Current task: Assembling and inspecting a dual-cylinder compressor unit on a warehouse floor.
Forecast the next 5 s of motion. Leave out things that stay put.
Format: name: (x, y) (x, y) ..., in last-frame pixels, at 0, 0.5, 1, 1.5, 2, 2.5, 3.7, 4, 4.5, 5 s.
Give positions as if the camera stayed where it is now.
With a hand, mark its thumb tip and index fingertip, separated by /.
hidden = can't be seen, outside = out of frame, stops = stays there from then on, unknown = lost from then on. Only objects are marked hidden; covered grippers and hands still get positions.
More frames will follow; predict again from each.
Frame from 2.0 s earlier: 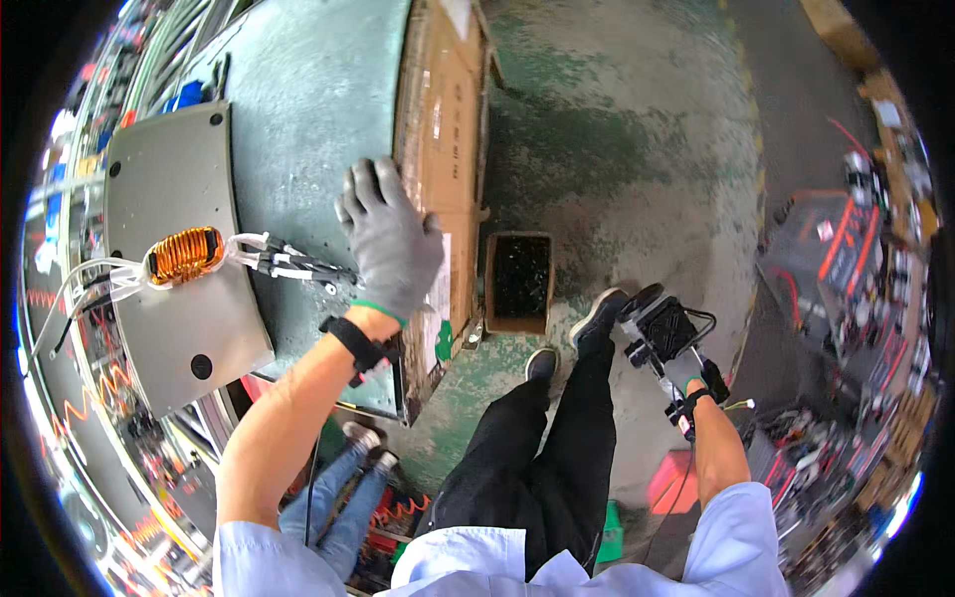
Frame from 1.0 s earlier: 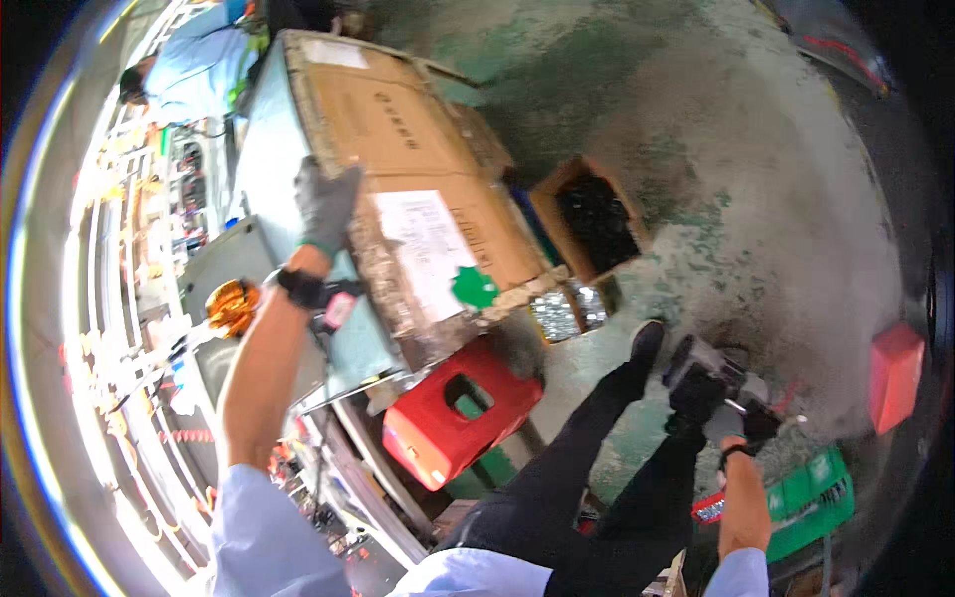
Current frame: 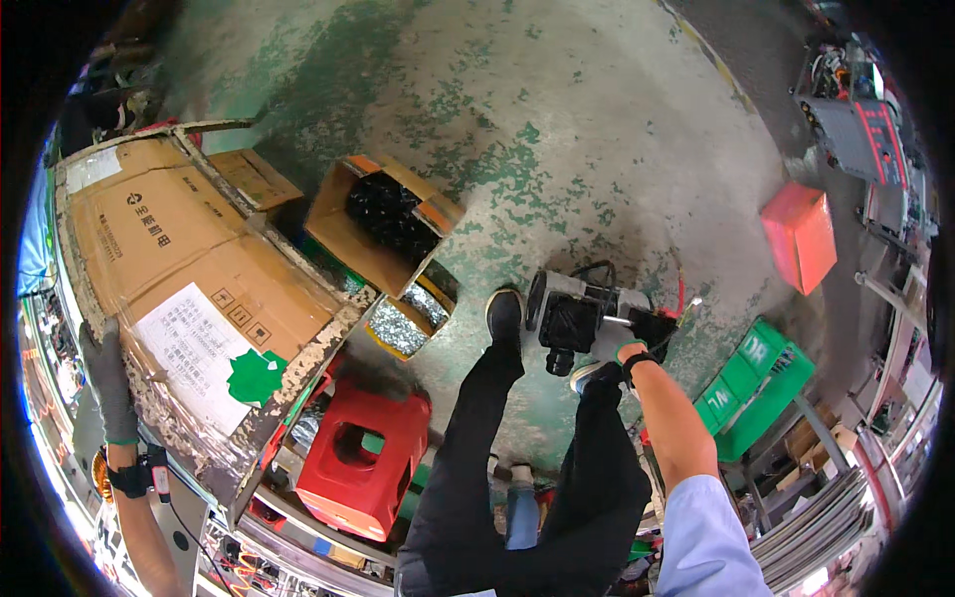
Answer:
silver and black dual-cylinder compressor: (589, 318) (592, 307) (571, 263) (571, 230) (547, 212) (549, 188) (510, 231) (529, 214) (500, 226) (504, 225)
left hand: (106, 320)/(98, 313) (117, 315)/(100, 308) (113, 339)/(91, 333) (114, 332)/(92, 320) (111, 330)/(91, 314) (164, 504)/(117, 463) (558, 247)/(554, 227) (576, 268)/(568, 249) (508, 277)/(495, 261) (500, 276)/(495, 262)
right hand: (596, 340)/(601, 338) (588, 324)/(592, 320) (559, 252)/(565, 249) (554, 175)/(557, 171) (569, 169)/(576, 165) (482, 221)/(482, 194) (546, 140)/(496, 140) (557, 93)/(526, 109) (474, 144)/(476, 156) (450, 187)/(466, 182)

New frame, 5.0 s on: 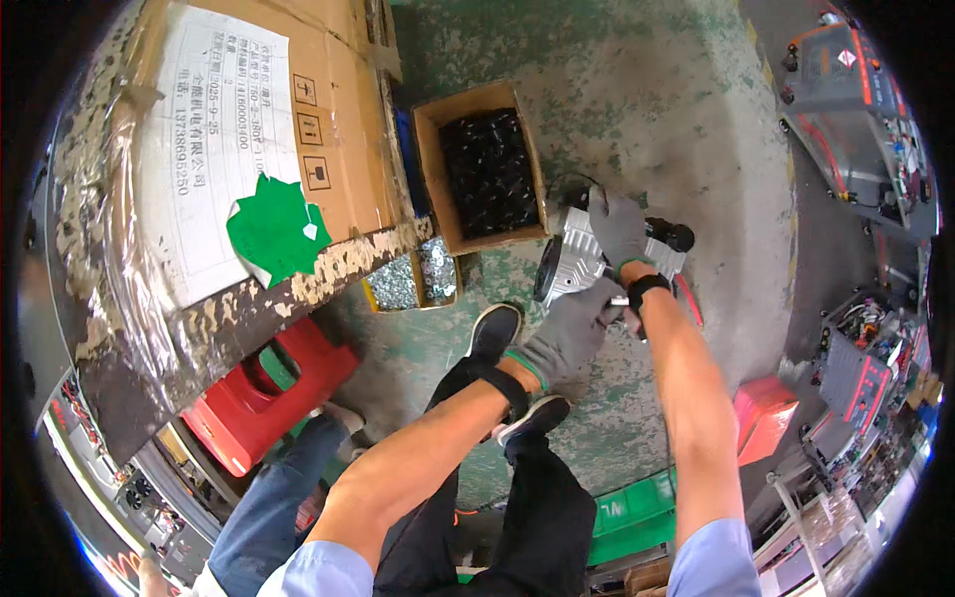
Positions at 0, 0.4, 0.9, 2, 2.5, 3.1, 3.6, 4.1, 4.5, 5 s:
handful of black rubber feet with bolts: hidden hidden hidden (82, 247) (90, 235) (198, 405) (538, 572) (593, 334) (664, 305) (690, 332)
black rubber foot with bolt: hidden hidden hidden hidden hidden hidden hidden (642, 382) (628, 341) (625, 340)
left hand: (612, 309)/(620, 293) (496, 353)/(486, 327) outside/(564, 586) (85, 242)/(80, 256) (92, 233)/(93, 239) (87, 350)/(86, 339) (560, 594)/(555, 560) (595, 353)/(591, 345) (655, 317)/(662, 311) (684, 346)/(692, 336)
right hand: (594, 189)/(601, 195) (658, 256)/(635, 257) outside/(438, 572) (482, 514)/(512, 491) (523, 503)/(556, 465) (553, 578)/(559, 567) (539, 591)/(551, 568) (636, 385)/(645, 375) (625, 334)/(633, 333) (624, 335)/(634, 335)

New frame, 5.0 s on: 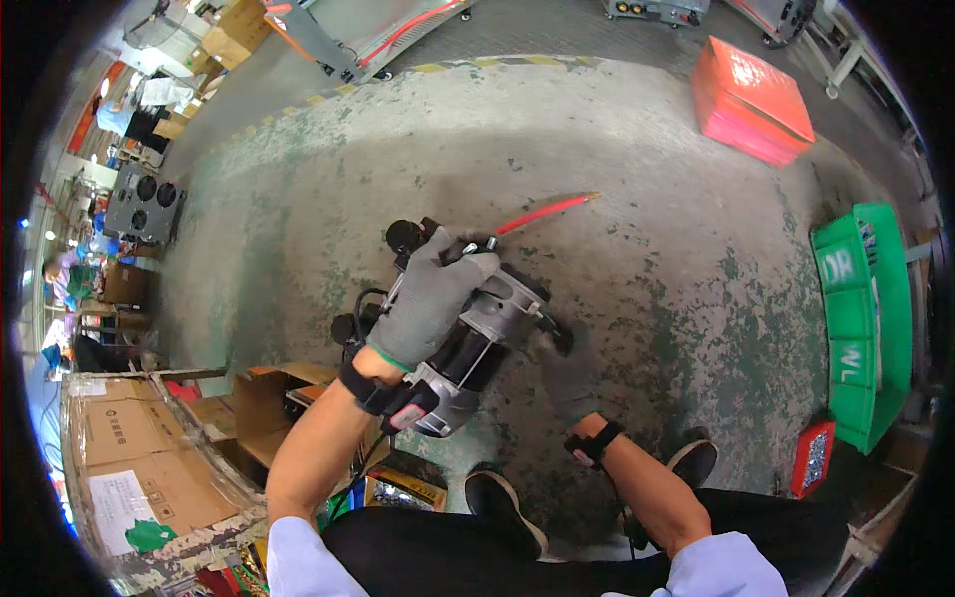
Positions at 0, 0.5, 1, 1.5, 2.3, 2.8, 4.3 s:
handful of black rubber feet with bolts: (469, 249) (475, 307) (491, 394) (482, 372) (479, 375) (483, 383) (492, 378)
black rubber foot with bolt: (557, 334) (554, 328) (558, 322) (551, 321) (555, 320) (556, 323) (548, 316)
left hand: (488, 262)/(493, 242) (511, 318)/(503, 281) (536, 404)/(511, 362) (488, 370)/(486, 353) (494, 379)/(492, 365) (500, 381)/(497, 372) (512, 382)/(506, 365)
right hand: (546, 335)/(555, 319) (552, 328)/(551, 325) (544, 324)/(550, 315) (548, 313)/(540, 320) (549, 327)/(550, 315) (548, 328)/(557, 315) (555, 312)/(552, 317)

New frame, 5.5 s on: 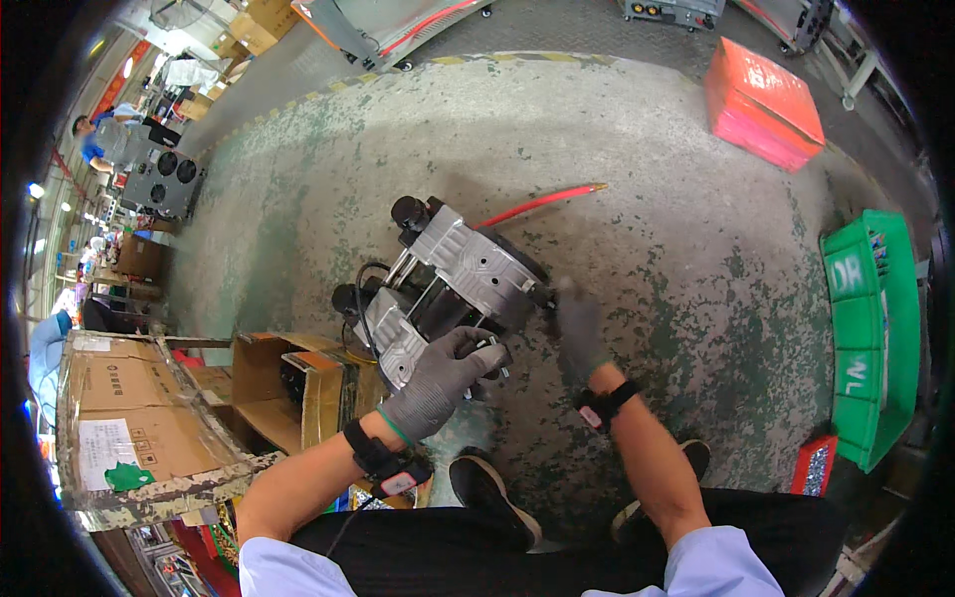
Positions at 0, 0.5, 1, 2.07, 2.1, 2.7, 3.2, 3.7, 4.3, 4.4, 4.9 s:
handful of black rubber feet with bolts: (486, 355) (490, 355) (489, 357) (485, 352) (487, 352) (488, 352) (486, 351) (491, 350) (482, 372) (480, 375) (486, 380)
black rubber foot with bolt: hidden hidden hidden hidden hidden hidden hidden hidden (515, 361) (517, 362) (557, 310)
left hand: (502, 353)/(496, 343) (503, 353)/(499, 344) (500, 354)/(496, 346) (493, 343)/(493, 334) (493, 343)/(493, 335) (490, 337)/(491, 334) (488, 337)/(488, 337) (493, 335)/(494, 330) (491, 351)/(494, 351) (487, 354)/(489, 353) (496, 357)/(497, 352)
right hand: (550, 283)/(553, 295) (536, 289)/(542, 291) (545, 288)/(542, 309) (545, 284)/(534, 308) (544, 285)/(532, 313) (542, 283)/(538, 300) (540, 289)/(536, 299) (548, 287)/(528, 311) (509, 372)/(508, 346) (512, 370)/(511, 347) (551, 314)/(557, 303)

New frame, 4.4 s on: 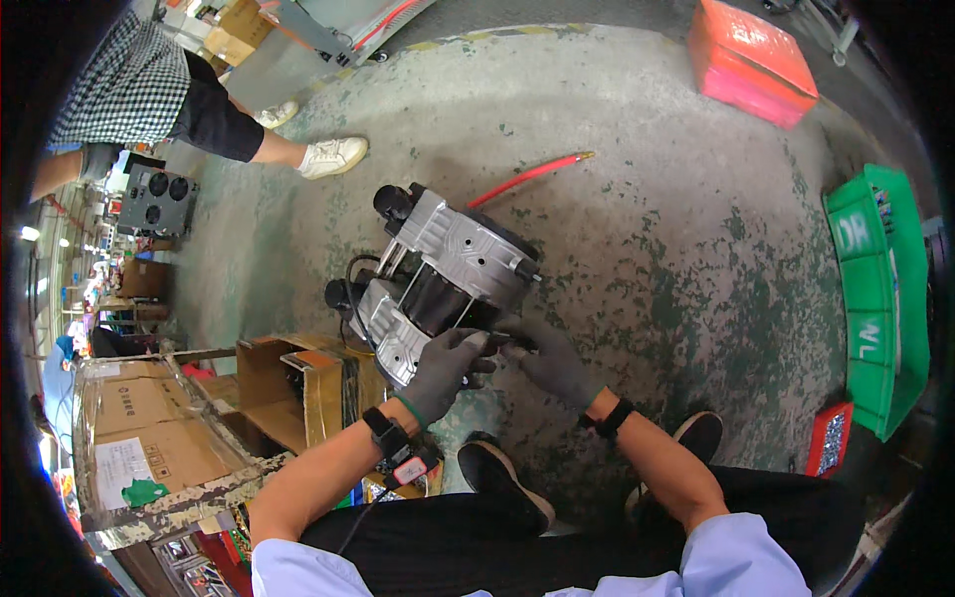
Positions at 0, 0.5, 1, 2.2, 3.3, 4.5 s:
black rubber foot with bolt: (515, 342) (555, 285) (557, 289) (552, 287) (547, 288) (554, 285)
right hand: (511, 351)/(508, 327) (550, 290)/(555, 278) (554, 286)/(554, 283) (542, 301)/(553, 296) (541, 294)/(551, 280) (546, 292)/(556, 277)

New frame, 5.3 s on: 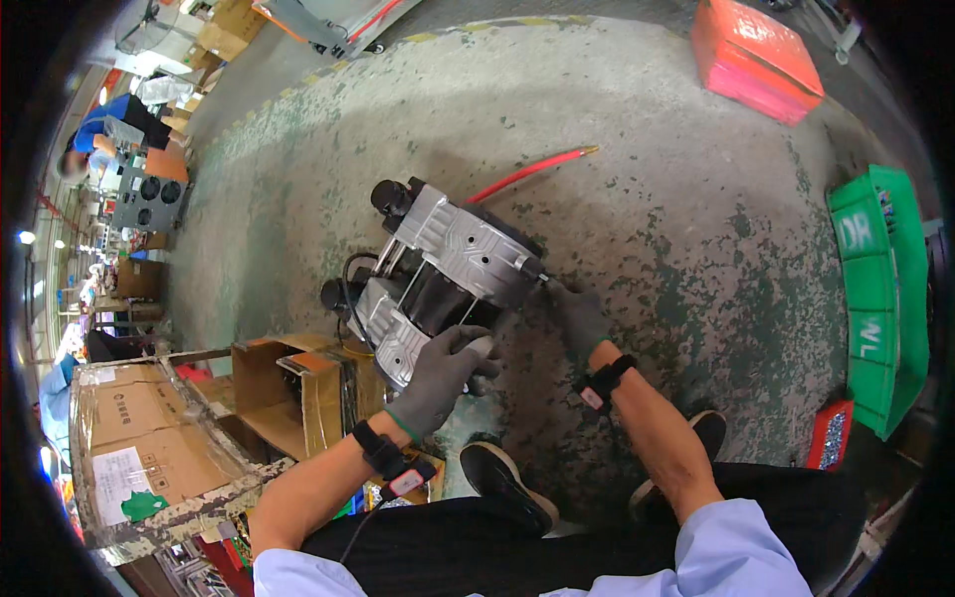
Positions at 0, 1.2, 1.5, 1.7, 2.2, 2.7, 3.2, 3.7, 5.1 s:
handful of black rubber feet with bolts: (479, 369) (480, 372) (475, 372) (480, 370) (472, 389) (483, 375) (479, 393) (377, 333) (424, 344)
black rubber foot with bolt: hidden hidden hidden hidden hidden hidden (505, 377) (463, 406) (460, 398)
left hand: (488, 342)/(490, 336) (491, 345)/(492, 338) (483, 343)/(485, 337) (491, 345)/(491, 339) (473, 347)/(489, 355) (484, 331)/(497, 362) (492, 360)/(485, 380) (357, 301)/(386, 310) (412, 318)/(434, 332)
right hand: (552, 282)/(553, 292) (550, 277)/(546, 285) (543, 284)/(556, 280) (545, 285)/(560, 282) (545, 288)/(554, 281) (552, 289)/(553, 292) (500, 388)/(504, 360) (454, 417)/(457, 392) (465, 395)/(465, 409)

